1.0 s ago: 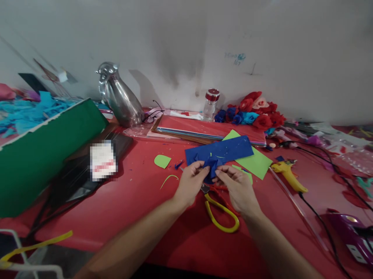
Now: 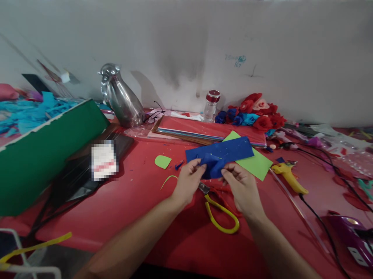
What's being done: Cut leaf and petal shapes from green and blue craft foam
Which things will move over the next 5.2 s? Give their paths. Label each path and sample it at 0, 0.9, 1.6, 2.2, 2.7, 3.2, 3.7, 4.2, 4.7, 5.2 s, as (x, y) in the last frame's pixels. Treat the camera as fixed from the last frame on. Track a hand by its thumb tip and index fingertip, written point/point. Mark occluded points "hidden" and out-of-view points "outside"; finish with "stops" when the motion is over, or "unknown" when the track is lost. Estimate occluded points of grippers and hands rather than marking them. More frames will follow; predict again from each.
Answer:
right hand: (222, 169)/(224, 170) (221, 177)/(220, 177) (222, 177)/(222, 179) (220, 175)/(218, 176) (223, 172)/(224, 174) (226, 169)/(228, 170) (211, 174)/(210, 172) (217, 169)/(225, 163) (215, 169)/(223, 161) (221, 166)/(224, 167)

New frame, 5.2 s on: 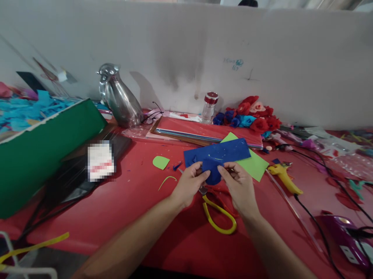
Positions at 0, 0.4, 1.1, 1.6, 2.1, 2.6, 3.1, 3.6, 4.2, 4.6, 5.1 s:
stack of blue foam petals: (211, 170) (209, 169) (183, 156) (205, 170) (197, 173) (189, 188) (184, 189) (182, 191) (194, 181) (207, 166) (203, 175)
left hand: (216, 171)/(213, 168) (213, 173)/(212, 168) (184, 157)/(181, 152) (202, 175)/(210, 162) (192, 181)/(198, 168) (183, 193)/(190, 188) (180, 193)/(183, 191) (181, 197)/(185, 186) (195, 182)/(197, 176) (214, 168)/(213, 166) (212, 178)/(209, 174)
right hand: (218, 167)/(222, 168) (215, 169)/(218, 162) (214, 177)/(211, 175) (212, 173)/(209, 167) (203, 178)/(202, 181) (192, 191)/(188, 188) (191, 193)/(186, 186) (188, 194)/(183, 188) (199, 180)/(199, 174) (210, 171)/(213, 161) (205, 186)/(203, 160)

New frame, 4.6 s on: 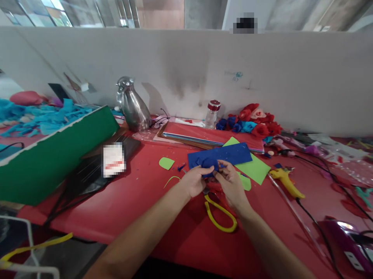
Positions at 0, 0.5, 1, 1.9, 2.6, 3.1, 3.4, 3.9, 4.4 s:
stack of blue foam petals: (209, 167) (205, 175) (205, 173) (203, 164) (206, 168) (206, 168) (207, 165) (207, 166) (209, 167)
left hand: (215, 169)/(214, 167) (213, 178)/(210, 175) (213, 170)/(214, 171) (205, 161)/(203, 161) (211, 169)/(206, 165) (210, 171)/(209, 165) (211, 172)/(204, 153) (211, 170)/(205, 163) (209, 168)/(206, 167)
right hand: (212, 172)/(215, 163) (207, 186)/(205, 161) (206, 183)/(212, 158) (213, 171)/(212, 168) (215, 170)/(215, 170) (212, 171)/(213, 170) (214, 170)/(215, 169) stops

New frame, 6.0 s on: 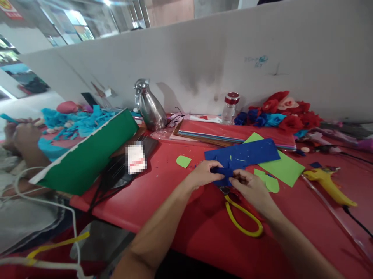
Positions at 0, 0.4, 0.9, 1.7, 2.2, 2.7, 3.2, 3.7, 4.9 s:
scissors with red and yellow handles: (233, 200) (233, 200) (233, 200) (233, 200) (277, 229) (288, 227) stops
stack of blue foam petals: (223, 174) (184, 157) stops
blue foam cutout pieces: hidden (238, 170) (238, 170) (238, 170) (238, 170) (238, 170) (233, 169) (232, 169) (223, 168)
left hand: (226, 178)/(226, 174) (184, 154)/(184, 155) (166, 149)/(169, 146) (188, 179)/(183, 166) (185, 208)/(184, 195) (237, 173)/(231, 169) (237, 169)/(234, 162) (234, 166)/(231, 174) (222, 160)/(218, 161)
right hand: (228, 179)/(230, 180) (231, 175)/(228, 176) (229, 176)/(226, 178) (255, 218)/(243, 205) (311, 256)/(282, 224) (297, 242)/(289, 222) (262, 204)/(256, 194) (239, 170)/(239, 170) (233, 178)/(238, 161)

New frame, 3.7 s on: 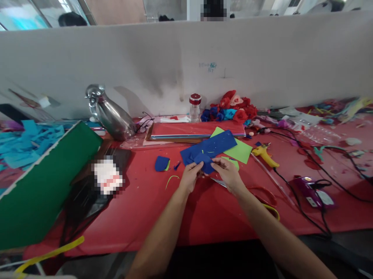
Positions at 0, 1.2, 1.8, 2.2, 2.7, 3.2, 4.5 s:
blue foam cutout pieces: (205, 164) (198, 164) (202, 161) (201, 160) (199, 159) (198, 163) (203, 172)
left hand: (205, 161)/(205, 168) (196, 157)/(193, 159) (196, 159)/(194, 151) (198, 158)/(197, 153) (190, 155)/(193, 153) (200, 163)/(196, 151) (210, 179)/(209, 159)
right hand: (210, 163)/(210, 162) (207, 170)/(209, 155) (204, 164)/(202, 163) (198, 163)/(199, 155) (201, 160)/(201, 150) (235, 185)/(228, 172) unknown

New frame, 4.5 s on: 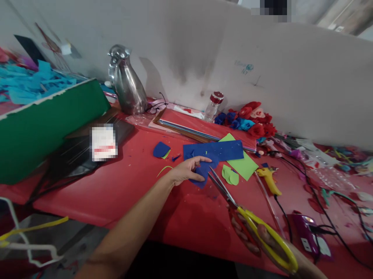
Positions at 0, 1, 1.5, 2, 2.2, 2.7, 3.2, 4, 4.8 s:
blue foam cutout pieces: (202, 173) (203, 175) (201, 176) (200, 183) (209, 201) (197, 186) (196, 185) (202, 159) (205, 158)
left hand: (207, 181)/(212, 162) (207, 188)/(215, 168) (206, 187)/(214, 164) (200, 194)/(212, 185) (202, 208)/(222, 208) (164, 147)/(162, 146) (152, 152)/(165, 150) (207, 162)/(205, 159) (199, 148)/(200, 154)

